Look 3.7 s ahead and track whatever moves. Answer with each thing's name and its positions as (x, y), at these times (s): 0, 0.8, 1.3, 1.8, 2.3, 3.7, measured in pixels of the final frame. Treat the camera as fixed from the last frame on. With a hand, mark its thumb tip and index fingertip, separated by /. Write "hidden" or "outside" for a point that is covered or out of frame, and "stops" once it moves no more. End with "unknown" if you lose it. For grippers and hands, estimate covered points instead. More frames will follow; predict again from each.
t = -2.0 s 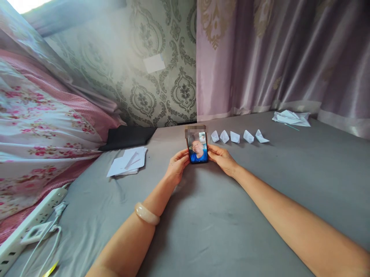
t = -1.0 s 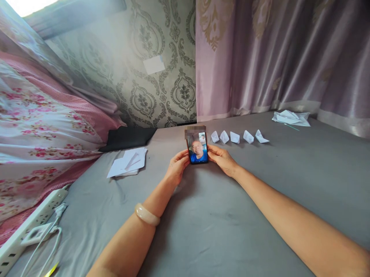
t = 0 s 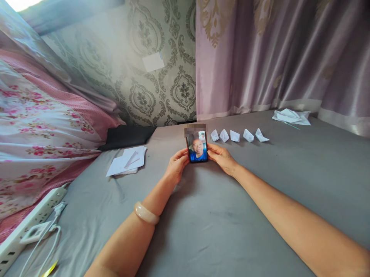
left hand: (191, 156)/(190, 149) (191, 156)/(191, 149) (191, 156)/(190, 150) (190, 156)/(189, 150) (191, 154)/(190, 149) (197, 161)/(190, 148)

